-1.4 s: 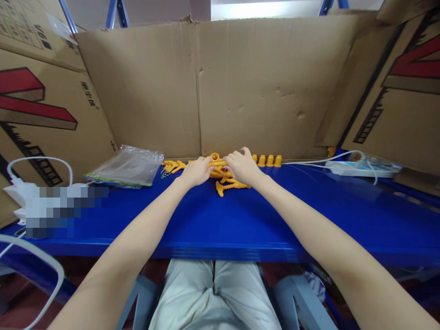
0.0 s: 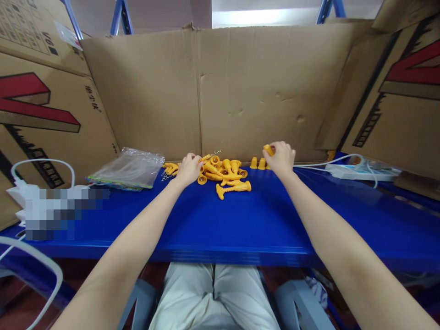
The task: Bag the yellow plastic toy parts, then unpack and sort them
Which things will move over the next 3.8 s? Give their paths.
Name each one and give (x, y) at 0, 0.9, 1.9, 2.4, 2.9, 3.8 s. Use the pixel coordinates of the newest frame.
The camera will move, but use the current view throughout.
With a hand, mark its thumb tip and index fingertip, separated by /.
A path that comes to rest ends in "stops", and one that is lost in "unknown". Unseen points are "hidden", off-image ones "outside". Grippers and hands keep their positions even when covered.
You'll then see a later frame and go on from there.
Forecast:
yellow T-handle toy screw: (200, 162) (183, 158) (173, 163) stops
yellow plastic cap nut: (269, 150) (288, 170) (280, 163) (279, 163) stops
left hand: (201, 161)/(201, 161) (187, 161)/(188, 159) (183, 171)/(181, 165) (183, 174)/(181, 166) (183, 175)/(180, 167) (183, 175)/(177, 168)
right hand: (266, 150)/(268, 149) (287, 174)/(287, 174) (278, 171)/(278, 169) (278, 172)/(279, 168) unknown

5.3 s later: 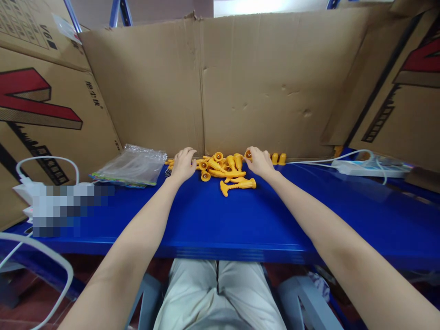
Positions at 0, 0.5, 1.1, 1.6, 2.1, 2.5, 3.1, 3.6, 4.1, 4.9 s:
yellow T-handle toy screw: (243, 161) (220, 140) (209, 157) (208, 160) (206, 161) (186, 150) (177, 152) (175, 152) (174, 154) (177, 160)
yellow plastic cap nut: (248, 154) (237, 148) (227, 158) (227, 162) (229, 155) (255, 154) (263, 164) (260, 165) hidden hidden
left hand: (194, 160)/(197, 152) (211, 161)/(213, 143) (207, 162)/(208, 154) (206, 165)/(208, 157) (205, 164)/(204, 158) (190, 160)/(191, 151) (185, 160)/(184, 151) (178, 165)/(182, 154) (177, 167)/(180, 155) (181, 173)/(185, 162)
right hand: (246, 157)/(246, 153) (234, 150)/(231, 146) (227, 160)/(225, 158) (223, 166)/(223, 162) (234, 155)/(229, 153) (253, 154)/(258, 155) (261, 171)/(263, 172) (261, 172)/(260, 172) (255, 171)/(251, 171) (255, 163)/(253, 168)

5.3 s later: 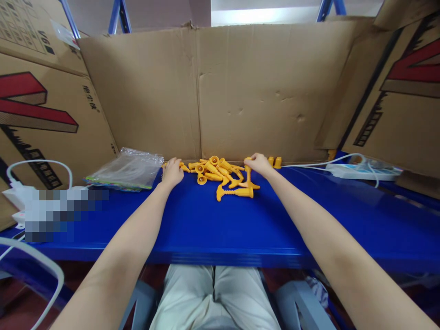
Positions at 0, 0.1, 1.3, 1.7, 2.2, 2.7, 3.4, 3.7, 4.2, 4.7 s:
yellow T-handle toy screw: (249, 182) (246, 175) (207, 164) (207, 165) (186, 155) (179, 155) (165, 158) (175, 159) stops
yellow plastic cap nut: (247, 164) (249, 157) (224, 162) (223, 163) (260, 150) (261, 171) hidden hidden hidden hidden
left hand: (180, 168)/(183, 159) (182, 164)/(186, 156) (208, 167)/(207, 159) (207, 168)/(206, 160) (185, 162)/(189, 158) (181, 163)/(181, 155) (171, 163)/(172, 155) (174, 169)/(179, 162) (175, 176)/(179, 165) (174, 177)/(181, 166)
right hand: (246, 162)/(248, 162) (248, 155)/(251, 153) (225, 162)/(224, 161) (226, 164)/(222, 162) (257, 150)/(259, 149) (260, 168)/(259, 169) (256, 176)/(251, 174) (256, 175)/(252, 174) (250, 166)/(248, 168) (239, 170)/(237, 173)

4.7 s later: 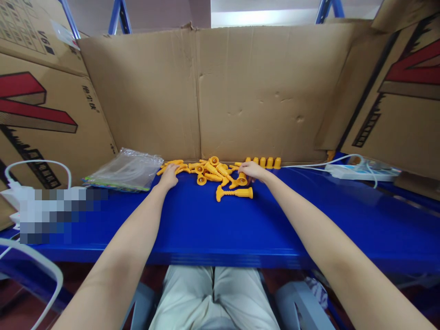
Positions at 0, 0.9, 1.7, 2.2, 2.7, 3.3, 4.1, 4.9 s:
yellow T-handle toy screw: (234, 184) (206, 158) (207, 164) (205, 164) (192, 160) (185, 154) (173, 149) (170, 151)
yellow plastic cap nut: (242, 178) (221, 162) (225, 163) (228, 163) (225, 163) (234, 158) (268, 170) hidden
left hand: (174, 177)/(181, 166) (207, 165)/(209, 156) (207, 166)/(205, 155) (206, 167)/(204, 156) (190, 165)/(193, 159) (185, 162)/(189, 154) (179, 163)/(180, 151) (176, 163)/(177, 150)
right hand: (239, 171)/(237, 174) (219, 165)/(218, 163) (222, 166)/(221, 161) (228, 166)/(224, 162) (224, 167)/(223, 163) (232, 159)/(232, 156) (270, 166)/(270, 164) (262, 175)/(260, 174)

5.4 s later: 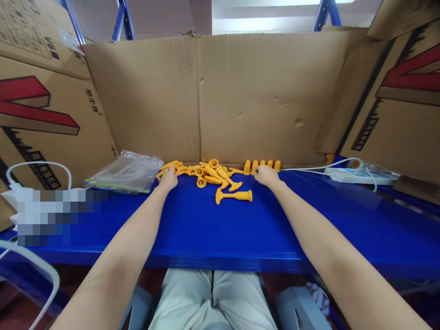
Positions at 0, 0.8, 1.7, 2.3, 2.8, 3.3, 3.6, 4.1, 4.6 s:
yellow T-handle toy screw: hidden (234, 170) (215, 166) (211, 172) (207, 173) stops
yellow plastic cap nut: hidden (226, 155) (228, 155) (224, 174) stops
right hand: (255, 172)/(254, 174) (232, 168)/(230, 156) (217, 163)/(219, 159) (219, 178)/(218, 176) (221, 176)/(220, 174) (222, 176)/(220, 170) (222, 177)/(221, 174) (225, 174)/(223, 170) (220, 176)/(221, 170)

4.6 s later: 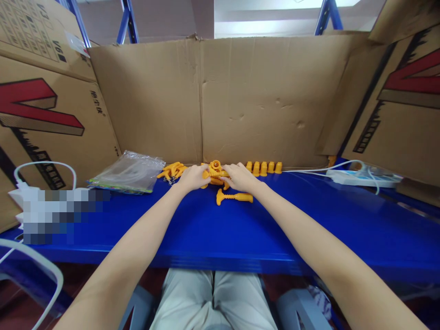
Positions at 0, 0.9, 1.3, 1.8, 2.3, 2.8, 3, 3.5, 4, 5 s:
yellow T-handle toy screw: (208, 174) (199, 167) (190, 158) (176, 157) (174, 162) (179, 164) (181, 164) hidden hidden hidden
yellow plastic cap nut: (225, 173) (257, 149) (277, 175) hidden hidden hidden hidden hidden hidden hidden
yellow toy screw with cap nut: hidden hidden hidden hidden (227, 181) (227, 181) (227, 182) (224, 173) (211, 160) (217, 169)
left hand: (208, 178)/(208, 172) (197, 170)/(198, 166) (191, 168)/(193, 159) (182, 169)/(181, 157) (183, 171)/(180, 163) (184, 174)/(184, 166) (185, 177)/(185, 168) (188, 172)/(193, 168) (218, 165)/(218, 168) (206, 172)/(208, 164)
right hand: (222, 177)/(222, 171) (254, 152)/(256, 149) (275, 173)/(279, 171) (271, 178)/(270, 177) (270, 179)/(270, 178) (237, 172)/(235, 174) (225, 182)/(222, 178) (229, 180)/(229, 180) (214, 172)/(213, 172) (224, 173)/(224, 169)

